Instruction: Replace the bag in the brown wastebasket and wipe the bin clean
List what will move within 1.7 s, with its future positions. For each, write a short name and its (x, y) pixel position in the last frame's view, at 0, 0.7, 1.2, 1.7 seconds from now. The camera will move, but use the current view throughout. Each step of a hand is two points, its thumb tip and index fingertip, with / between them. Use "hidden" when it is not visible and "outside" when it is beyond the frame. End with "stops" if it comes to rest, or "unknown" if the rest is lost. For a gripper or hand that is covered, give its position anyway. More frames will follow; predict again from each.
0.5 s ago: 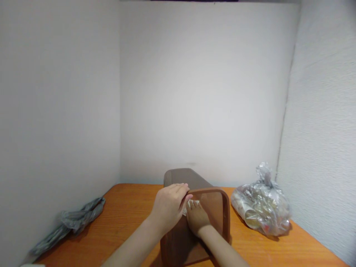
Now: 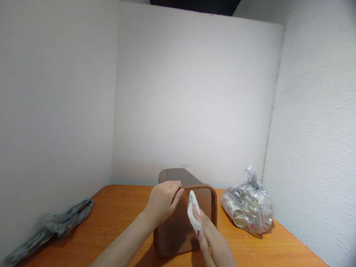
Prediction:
brown wastebasket: (185, 215) (181, 215) (180, 214) (174, 212)
white wipe: (194, 211) (193, 186) (213, 219) (207, 190)
left hand: (181, 190)/(184, 186) (176, 188)/(180, 186) (171, 189)/(175, 185) (161, 174)/(164, 166)
right hand: (197, 233)/(189, 212) (201, 192)/(192, 178) (209, 222)/(206, 218) (211, 197)/(205, 192)

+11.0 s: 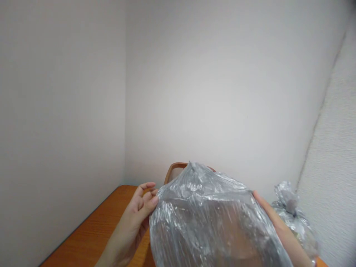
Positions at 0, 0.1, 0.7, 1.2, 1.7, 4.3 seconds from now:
empty gray plastic bag: (211, 222) (215, 225) (228, 217) (223, 213) (225, 199) (190, 179)
left hand: (160, 197)/(156, 188) (161, 194)/(156, 186) (156, 179)/(158, 174) (197, 168)/(197, 179) (212, 175)/(209, 177) (164, 177)/(161, 183)

